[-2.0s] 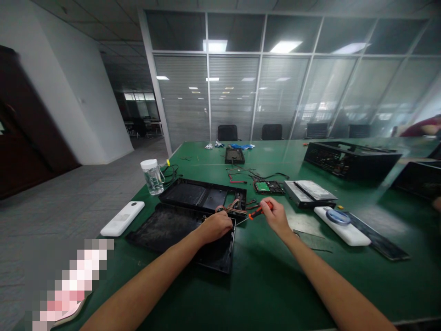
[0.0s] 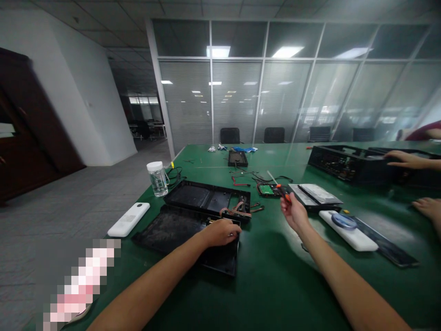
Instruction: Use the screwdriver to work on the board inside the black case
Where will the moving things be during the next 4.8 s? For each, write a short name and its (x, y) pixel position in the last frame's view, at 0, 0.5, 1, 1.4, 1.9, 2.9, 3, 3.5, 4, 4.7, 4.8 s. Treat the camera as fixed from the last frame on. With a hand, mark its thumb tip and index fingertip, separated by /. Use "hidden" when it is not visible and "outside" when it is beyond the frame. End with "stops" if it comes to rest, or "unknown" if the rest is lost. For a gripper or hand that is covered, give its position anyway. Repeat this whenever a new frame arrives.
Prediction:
orange and black screwdriver: (279, 187) (237, 292) (241, 303) (260, 305) (255, 267) (250, 223) (251, 224) (251, 224) (250, 223) (265, 211) (260, 211)
shallow black case panel with small circuit board: (189, 239) (191, 239) (207, 249) (215, 250) (216, 197) stops
deep black case panel with ribbon cables: (208, 199) (208, 198) (210, 200) (206, 197) (198, 238) (199, 234) (200, 236) (197, 236) (194, 235) stops
left hand: (234, 238)/(241, 235) (219, 210)/(221, 203) (213, 216)/(212, 214) (210, 214)/(212, 211) (192, 271)/(192, 269) (222, 218)/(222, 221) (221, 218)/(222, 220) (217, 222)/(217, 225) (236, 224)/(237, 225) (238, 229)/(242, 233) (238, 230)/(242, 233)
right hand: (289, 196)/(283, 199) (243, 276)/(243, 273) (246, 295)/(247, 291) (262, 290)/(265, 293) (245, 226)/(239, 216) (251, 227)/(254, 232) (251, 228)/(254, 232) (249, 228)/(253, 237) (245, 227)/(253, 239) (258, 214)/(262, 219) (261, 214)/(264, 213)

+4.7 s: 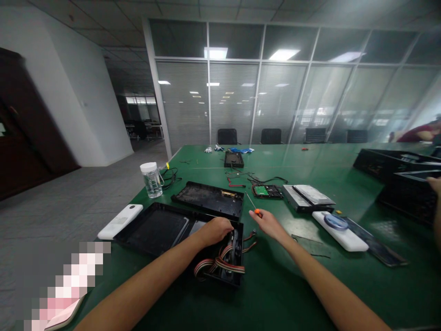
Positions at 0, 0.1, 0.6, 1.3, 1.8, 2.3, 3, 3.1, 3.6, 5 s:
orange and black screwdriver: (258, 211) (253, 212) (255, 221) (248, 220) (243, 220) (237, 217) (252, 214) (268, 201) (269, 217) hidden
shallow black case panel with small circuit board: (209, 199) (209, 199) (209, 199) (209, 199) (209, 199) (209, 199) (209, 199) (209, 199) (209, 199) (204, 214)
left hand: (231, 231)/(234, 234) (230, 231)/(234, 234) (229, 231)/(234, 233) (229, 232)/(233, 234) (230, 231)/(234, 234) (229, 232)/(231, 235) (229, 231)/(233, 232) (229, 229)/(231, 231) (205, 226)/(207, 226) (203, 237)/(203, 238)
right hand: (251, 215)/(255, 220) (254, 215)/(257, 213) (267, 205)/(265, 209) (255, 213)/(256, 212) (249, 210)/(250, 210) (238, 205)/(242, 205) (265, 203)/(263, 209) (277, 201)/(273, 207) (257, 215)/(260, 224) (233, 232)/(225, 227)

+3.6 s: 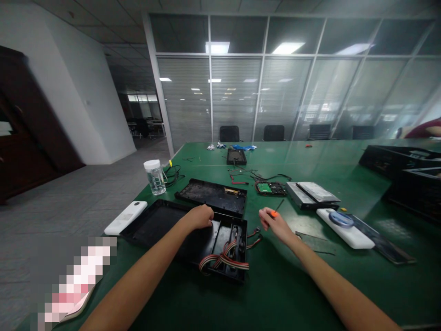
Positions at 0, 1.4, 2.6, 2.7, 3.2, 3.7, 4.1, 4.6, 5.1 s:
orange and black screwdriver: (274, 214) hidden (254, 221) (254, 221) (255, 220) (256, 217) (255, 211) (250, 200) (250, 214)
shallow black case panel with small circuit board: (212, 197) (208, 211) (189, 233) stops
deep black case panel with ribbon cables: (191, 234) hidden (205, 194) stops
left hand: (209, 222)/(211, 222) (207, 233)/(207, 234) (222, 229)/(224, 227) (221, 228)/(223, 227) (224, 227)/(231, 228) (230, 223)/(231, 228) (231, 229)/(231, 231) (232, 230)/(231, 233) (229, 231)/(235, 222)
right hand: (261, 212)/(264, 221) (236, 229)/(228, 224) (247, 221)/(246, 217) (247, 220)/(246, 217) (249, 218)/(248, 217) (250, 216)/(248, 217) (251, 212)/(253, 216) (259, 204)/(258, 202) (255, 205)/(257, 210)

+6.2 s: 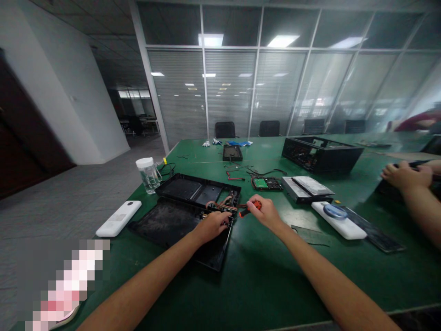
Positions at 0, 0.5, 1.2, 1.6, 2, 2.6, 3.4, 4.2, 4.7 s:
orange and black screwdriver: (243, 213) (230, 209) (228, 209) (230, 210) (229, 210) (230, 210) (273, 203) (238, 293) hidden
shallow black case panel with small circuit board: (184, 231) (184, 231) (184, 231) (184, 231) (184, 231) (184, 231) (184, 231) (203, 240) hidden
deep black case panel with ribbon cables: (201, 191) (201, 191) (201, 191) (201, 191) (201, 191) (201, 191) (201, 191) (200, 189) (193, 235)
left hand: (226, 227)/(232, 217) (225, 228)/(229, 221) (225, 228)/(227, 224) (225, 228)/(228, 224) (225, 228)/(227, 224) (225, 228)/(228, 224) (225, 237)/(231, 231) (208, 207)/(212, 203) (196, 269)/(199, 274)
right hand: (249, 204)/(249, 207) (228, 195)/(234, 195) (222, 198)/(231, 197) (225, 196)/(235, 198) (227, 198)/(231, 197) (224, 197)/(234, 202) (260, 205)/(261, 205) (243, 281)/(242, 283) unknown

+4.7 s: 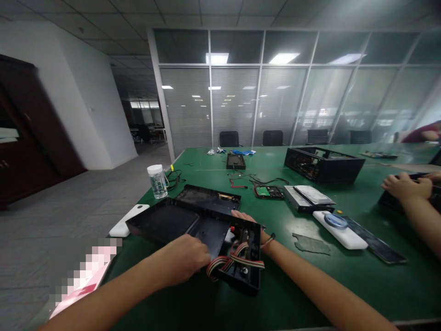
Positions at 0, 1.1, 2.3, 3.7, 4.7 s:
orange and black screwdriver: hidden (247, 226) (256, 220) (249, 219) (237, 209)
deep black case panel with ribbon cables: (198, 235) (192, 230) stops
left hand: (201, 265)/(203, 270) (208, 216)/(208, 214) (230, 225)/(232, 229) stops

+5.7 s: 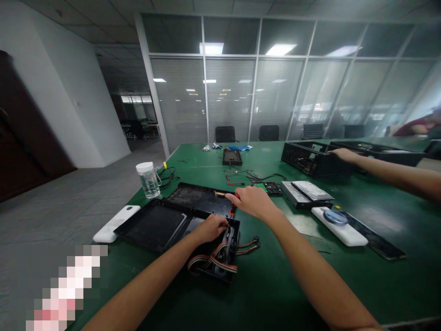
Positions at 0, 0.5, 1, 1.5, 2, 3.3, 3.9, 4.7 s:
orange and black screwdriver: (233, 211) (240, 206) (254, 199) (232, 294) hidden (262, 216) (254, 213) (252, 215)
shallow black case panel with small circuit board: (203, 199) (203, 199) (203, 199) (203, 199) (200, 201) (178, 242) stops
deep black case panel with ribbon cables: (184, 233) (184, 233) (184, 233) (182, 233) (202, 254) (193, 198) stops
left hand: (225, 229)/(228, 231) (226, 229)/(231, 231) (207, 223)/(208, 225) (212, 213)/(212, 210) (205, 218)/(208, 214) (185, 269)/(188, 268) (222, 233)/(221, 232) (222, 230)/(222, 231)
right hand: (230, 196)/(238, 199) (241, 190)/(247, 198) (261, 213)/(261, 209) (236, 285)/(228, 266) (257, 320)/(246, 299) (265, 217)/(263, 212) (258, 215)/(254, 213) (258, 217)/(253, 216)

